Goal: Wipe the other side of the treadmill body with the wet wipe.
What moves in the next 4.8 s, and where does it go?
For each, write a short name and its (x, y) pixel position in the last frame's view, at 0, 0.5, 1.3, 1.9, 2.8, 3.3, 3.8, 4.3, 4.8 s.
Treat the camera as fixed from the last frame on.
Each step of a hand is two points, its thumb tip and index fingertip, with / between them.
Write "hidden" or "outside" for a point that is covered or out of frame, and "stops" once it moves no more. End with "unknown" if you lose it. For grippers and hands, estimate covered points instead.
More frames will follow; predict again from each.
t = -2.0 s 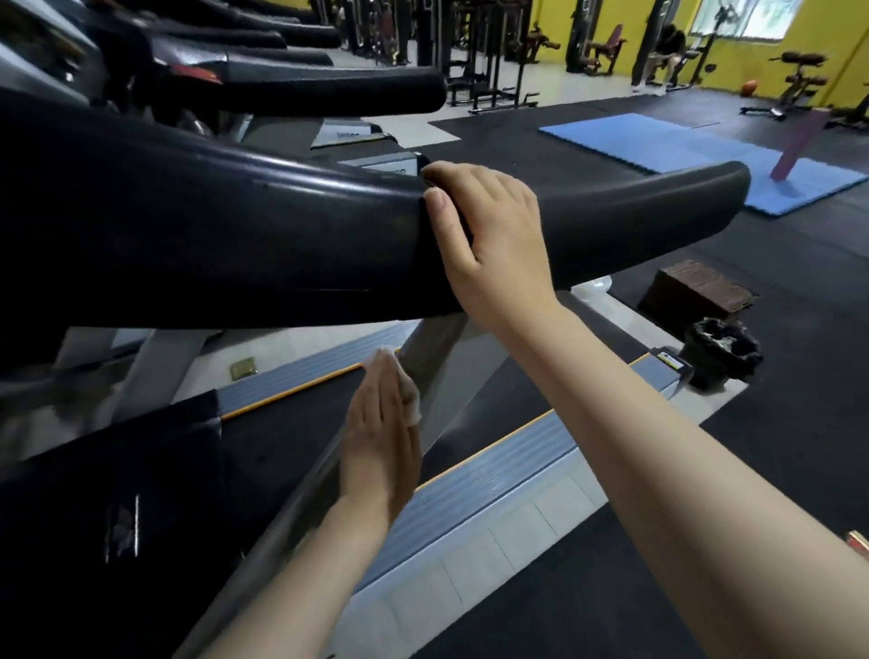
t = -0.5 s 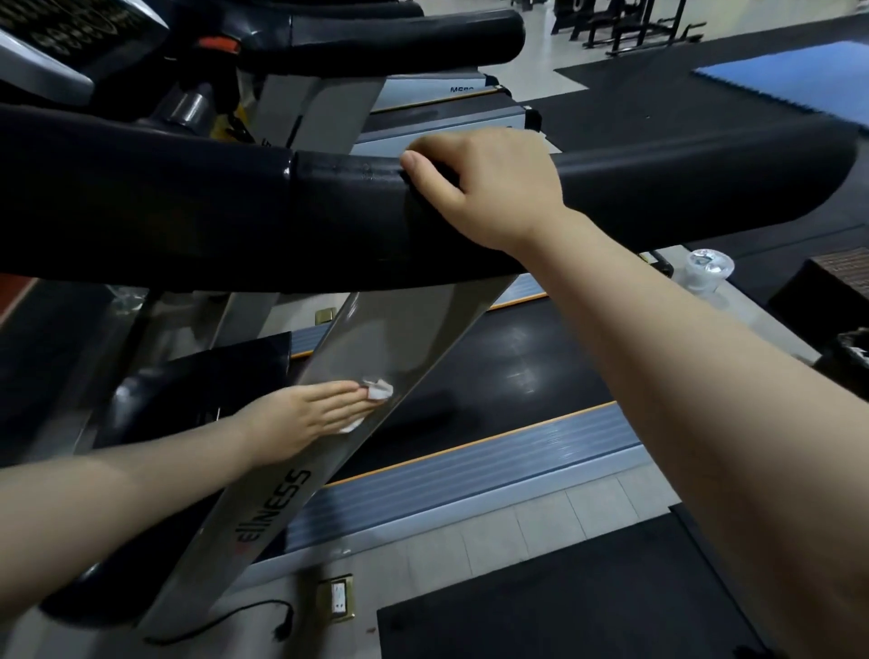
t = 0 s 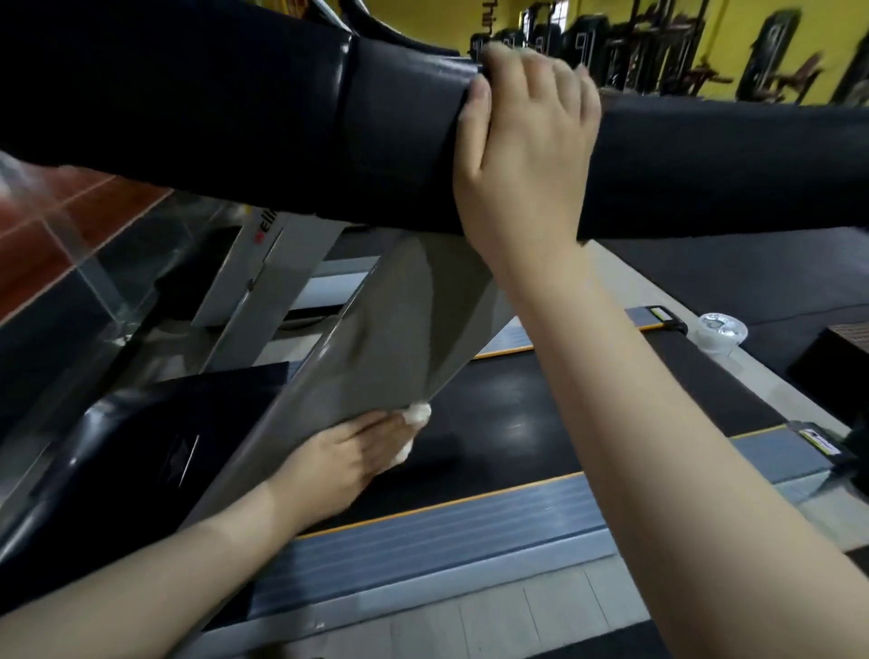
white wet wipe: (411, 424) (338, 445) (323, 435) (296, 498) (190, 593) (135, 651) (118, 655) (119, 658) outside
left hand: (378, 452)/(417, 420) (365, 471)/(346, 432) (354, 459)/(318, 429) (319, 509)/(285, 487) (210, 587)/(158, 591) (124, 641)/(124, 648) (140, 643)/(106, 653) (138, 651)/outside outside
right hand: (487, 78)/(487, 57) (402, 327)/(392, 281) (382, 334)/(386, 287) (251, 470)/(212, 433) (216, 490)/(218, 464) (173, 598)/(151, 556) (136, 610)/(140, 600) (133, 612)/(147, 599) (74, 642)/(103, 615)

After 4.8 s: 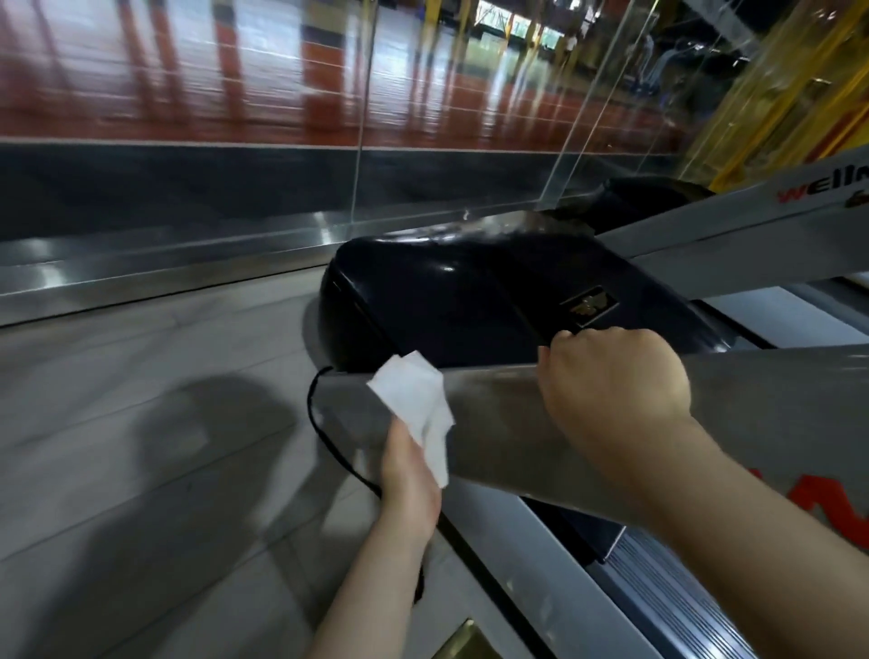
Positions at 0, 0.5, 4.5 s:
white wet wipe: (414, 405) (358, 418) hidden
left hand: (400, 403)/(415, 390) (370, 418)/(373, 412) unknown
right hand: (533, 337)/(558, 349) (449, 360)/(491, 376) unknown

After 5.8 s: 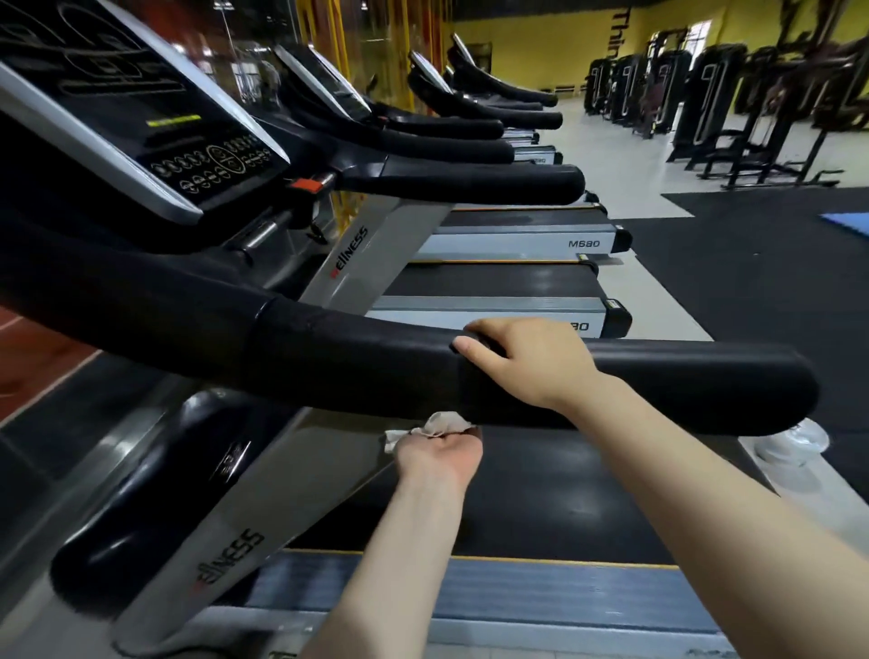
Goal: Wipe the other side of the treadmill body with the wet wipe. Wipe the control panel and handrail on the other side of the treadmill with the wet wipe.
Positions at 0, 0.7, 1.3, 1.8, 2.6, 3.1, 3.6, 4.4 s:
white wet wipe: (434, 429) (429, 471) (357, 522) (340, 519) (323, 468) (191, 261) (185, 174) (154, 169)
left hand: (429, 430)/(422, 435) (412, 455)/(433, 444) (327, 492)/(369, 477) (316, 505)/(322, 491) (241, 466)/(276, 454) (88, 267)/(116, 251) outside/(11, 171) outside
right hand: (459, 337)/(467, 334) (477, 355)/(474, 328) (407, 477)/(380, 490) (368, 513)/(384, 512) (349, 460)/(334, 450) (231, 255)/(217, 244) (200, 172)/(192, 159) (164, 190)/(158, 174)

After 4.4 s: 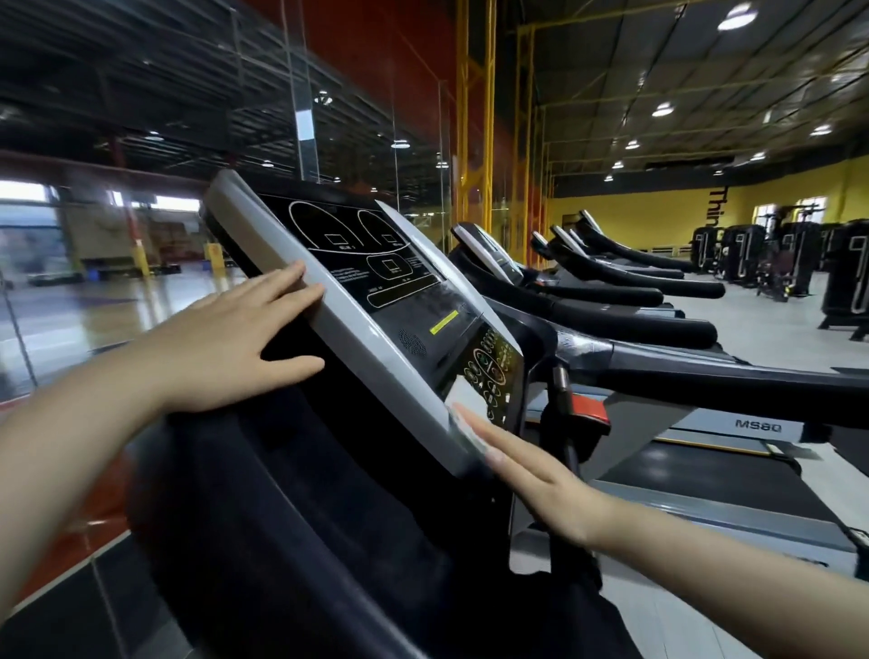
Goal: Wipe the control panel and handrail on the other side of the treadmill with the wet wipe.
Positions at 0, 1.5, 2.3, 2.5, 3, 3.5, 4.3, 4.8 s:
white wet wipe: (466, 413) (474, 492) (466, 490) (467, 479) (361, 339) (358, 359) (400, 309) (430, 358)
left hand: (320, 359)/(326, 278) (304, 357)/(328, 292) (303, 350)/(324, 294) (297, 346)/(326, 294) (285, 327)/(315, 277) (275, 327)/(302, 274) (259, 333)/(303, 268) (258, 328)/(301, 267)
right hand: (483, 451)/(461, 415) (486, 437)/(465, 463) (495, 494)/(468, 504) (474, 471)/(474, 449) (363, 347)/(381, 304) (364, 371)/(376, 302) (379, 313)/(366, 322) (427, 346)/(407, 319)

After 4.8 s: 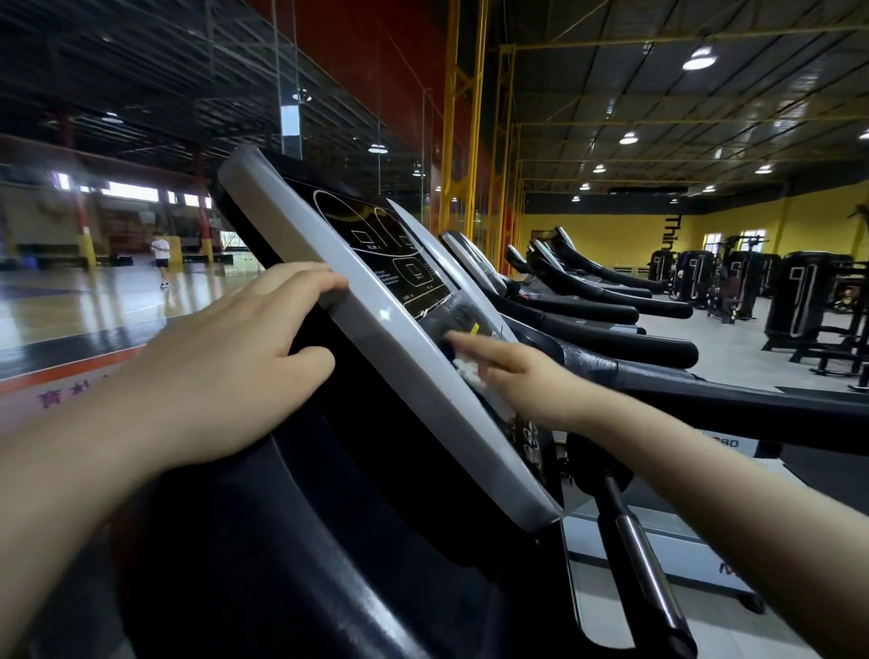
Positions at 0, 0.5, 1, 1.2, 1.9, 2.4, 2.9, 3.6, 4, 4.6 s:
white wet wipe: (475, 376) (478, 385) (445, 347) (432, 308) (400, 271) (373, 240) (327, 209) (260, 156) (319, 168) (224, 199)
left hand: (324, 342)/(363, 266) (345, 352)/(375, 268) (316, 249)/(328, 178) (310, 245)/(311, 163) (284, 246)/(235, 145) (290, 244)/(233, 138) (289, 250)/(234, 144) (289, 245)/(227, 135) (263, 243)/(204, 153) (199, 207)/(206, 136)
right hand: (474, 364)/(448, 331) (464, 372)/(460, 373) (436, 336)/(437, 343) (437, 306)/(431, 312) (399, 280)/(390, 289) (345, 238)/(346, 247) (344, 219)/(318, 199) (282, 169)/(242, 135) (330, 173)/(317, 179) (279, 248)/(243, 256)

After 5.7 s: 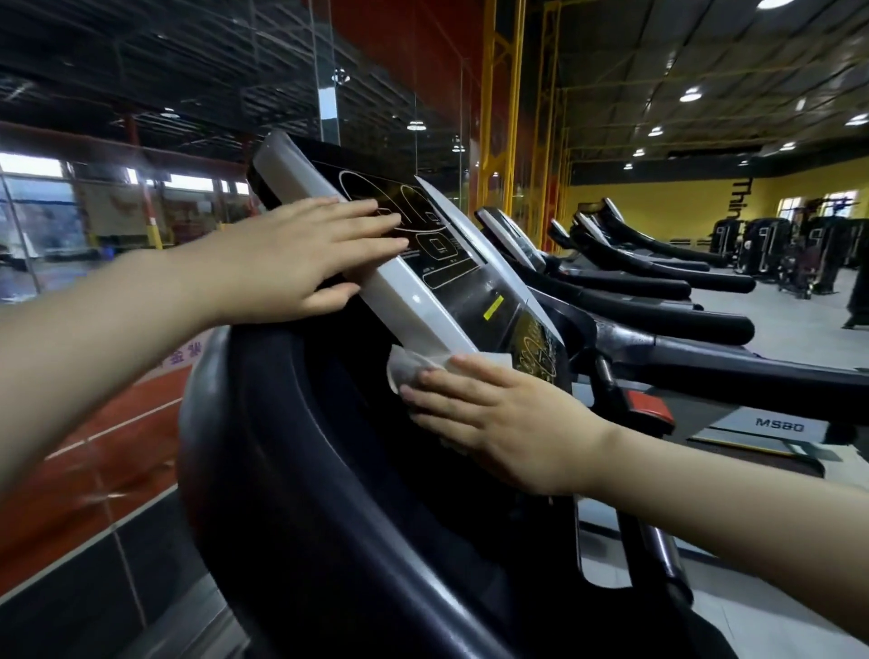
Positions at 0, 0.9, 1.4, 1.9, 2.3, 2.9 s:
white wet wipe: (424, 371) (398, 425) (371, 378) (346, 335) (399, 424) (461, 470)
left hand: (358, 287)/(401, 237) (297, 263)/(318, 247) (303, 260)/(323, 251) stops
right hand: (468, 442)/(420, 403) (412, 471)/(410, 480) unknown

